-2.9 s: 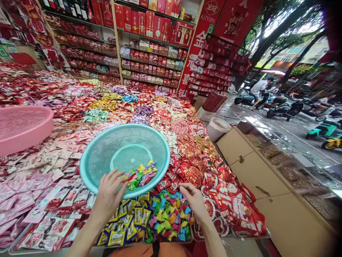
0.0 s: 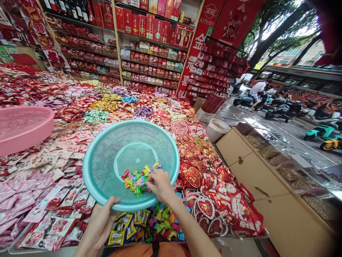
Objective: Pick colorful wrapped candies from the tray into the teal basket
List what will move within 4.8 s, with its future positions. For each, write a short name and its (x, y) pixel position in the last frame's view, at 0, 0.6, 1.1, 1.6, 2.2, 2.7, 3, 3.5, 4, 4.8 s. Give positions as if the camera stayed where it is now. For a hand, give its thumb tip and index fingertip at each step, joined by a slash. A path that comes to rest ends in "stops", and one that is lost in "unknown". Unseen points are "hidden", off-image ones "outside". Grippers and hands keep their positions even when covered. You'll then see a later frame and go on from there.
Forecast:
teal plastic basket: (131, 164) (114, 160) (111, 164) (113, 164) (113, 164) (120, 165) (121, 165) (112, 164) (106, 165) (107, 166)
blue wrapped candy: hidden hidden hidden hidden (168, 196) (139, 179) (135, 188) hidden hidden hidden
left hand: (121, 197)/(116, 199) (108, 194)/(104, 194) (106, 195)/(101, 197) (106, 196)/(101, 198) (106, 197)/(101, 198) (111, 198)/(106, 201) (113, 198)/(108, 201) (108, 197)/(104, 198) (106, 201)/(97, 200) (106, 199)/(98, 200)
right hand: (147, 182)/(148, 186) (174, 188)/(174, 192) (167, 197)/(166, 201) (166, 197)/(166, 201) (170, 191)/(173, 199) (138, 177)/(143, 182) (135, 183)/(140, 189) (176, 173)/(176, 179) (172, 202)/(174, 202) (171, 203)/(173, 205)

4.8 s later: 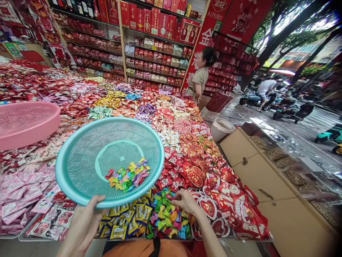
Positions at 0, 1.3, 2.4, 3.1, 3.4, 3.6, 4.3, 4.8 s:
teal plastic basket: (110, 162) (118, 162) (112, 163) (113, 164) (116, 163) (119, 164) (112, 163) (110, 164)
green wrapped candy: hidden hidden hidden (167, 192) (170, 178) (159, 172) hidden hidden
right hand: (172, 201)/(175, 202) (162, 179)/(160, 175) (166, 191)/(166, 194) (171, 191)/(172, 195) (173, 176)/(175, 182) (163, 169)/(164, 174) (164, 174)/(163, 175) (168, 191)/(167, 194)

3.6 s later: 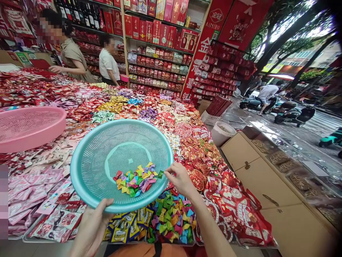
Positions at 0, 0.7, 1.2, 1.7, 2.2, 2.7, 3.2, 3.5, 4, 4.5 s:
teal plastic basket: (122, 166) (115, 165) (114, 166) (114, 166) (114, 165) (126, 167) (120, 164) (111, 162) (113, 165) (114, 165)
purple wrapped candy: hidden hidden hidden hidden (171, 189) (158, 169) hidden hidden hidden hidden
left hand: (117, 199)/(109, 199) (111, 197)/(104, 199) (112, 200)/(103, 199) (111, 197)/(103, 198) (110, 197)/(104, 199) (119, 199)/(111, 199) (115, 199)/(108, 199) (110, 198)/(102, 196) stops
right hand: (164, 171)/(165, 176) (165, 177)/(164, 178) (169, 194)/(169, 198) (167, 194)/(167, 198) (176, 185)/(176, 190) (164, 166)/(164, 170) (176, 170)/(175, 173) (181, 188)/(180, 192) (175, 194)/(169, 194) (176, 197)/(173, 197)

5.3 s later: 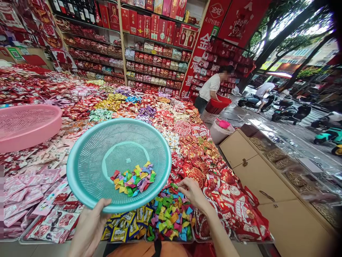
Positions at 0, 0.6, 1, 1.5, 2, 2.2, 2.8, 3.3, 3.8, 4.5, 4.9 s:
teal plastic basket: (119, 165) (125, 167) (120, 164) (119, 164) (119, 164) (118, 165) (119, 165) (119, 165) (128, 167) (110, 163) (113, 163)
green wrapped candy: (174, 186) (157, 177) hidden hidden hidden hidden hidden hidden hidden hidden hidden
red wrapped candy: hidden hidden hidden hidden hidden hidden hidden (178, 181) (154, 176) hidden hidden
left hand: (115, 200)/(107, 200) (118, 198)/(111, 198) (117, 199)/(108, 199) (116, 199)/(107, 196) (115, 198)/(107, 198) (115, 198)/(107, 198) (116, 199)/(107, 197) (116, 199)/(107, 197) (119, 198)/(112, 198) (110, 201)/(101, 196) (111, 201)/(103, 198)
right hand: (178, 186)/(179, 190) (159, 178)/(159, 179) (176, 179)/(176, 181) (176, 191)/(174, 193) (173, 195)/(170, 194) (173, 195)/(170, 196) (176, 194)/(174, 197) (182, 181)/(181, 185) (156, 175)/(155, 176) (185, 190)/(184, 192) (192, 197)/(191, 200)

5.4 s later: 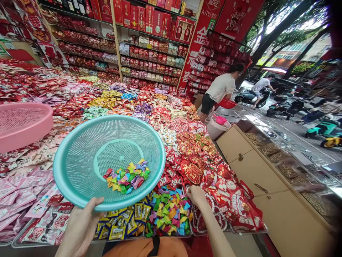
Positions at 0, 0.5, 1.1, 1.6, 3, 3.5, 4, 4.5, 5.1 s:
teal plastic basket: (109, 162) (109, 163) (112, 164) (124, 166) (111, 163) (111, 164) (113, 165) (127, 167) (119, 164)
pink wrapped candy: hidden (183, 196) (179, 176) (150, 168) hidden hidden hidden hidden hidden
purple wrapped candy: hidden hidden hidden hidden hidden hidden (181, 185) (155, 171) hidden
left hand: (107, 203)/(100, 197) (107, 202)/(100, 198) (109, 198)/(102, 198) (116, 200)/(109, 199) (109, 199)/(99, 198) (109, 202)/(100, 199) (110, 202)/(102, 199) (116, 204)/(109, 200) (113, 199)/(106, 200)
right hand: (189, 192)/(190, 198) (189, 193)/(191, 199) (184, 172)/(187, 181) (153, 167)/(154, 172) (187, 197)/(185, 198) (188, 196)/(188, 200) (184, 181)/(185, 185) (160, 169)/(159, 172) (185, 176)/(183, 177)

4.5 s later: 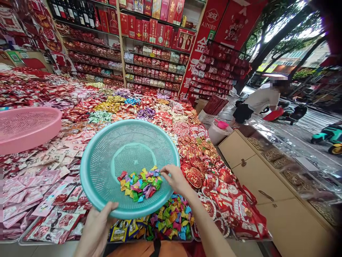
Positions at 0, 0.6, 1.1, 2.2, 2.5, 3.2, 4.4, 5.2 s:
teal plastic basket: (130, 168) (123, 165) (118, 165) (119, 165) (123, 167) (134, 171) (126, 168) (126, 169)
lilac wrapped candy: hidden hidden hidden (186, 198) (189, 183) (157, 177) hidden hidden
left hand: (119, 204)/(113, 200) (117, 199)/(109, 200) (115, 202)/(107, 197) (113, 197)/(107, 197) (117, 201)/(109, 200) (123, 207)/(117, 204) (118, 200)/(112, 198) (118, 203)/(112, 199)
right hand: (162, 172)/(161, 174) (186, 179)/(184, 179) (194, 199)/(193, 202) (193, 197)/(194, 204) (194, 182)/(196, 189) (161, 175)/(162, 181) (192, 206)/(195, 214) (193, 204)/(194, 211)

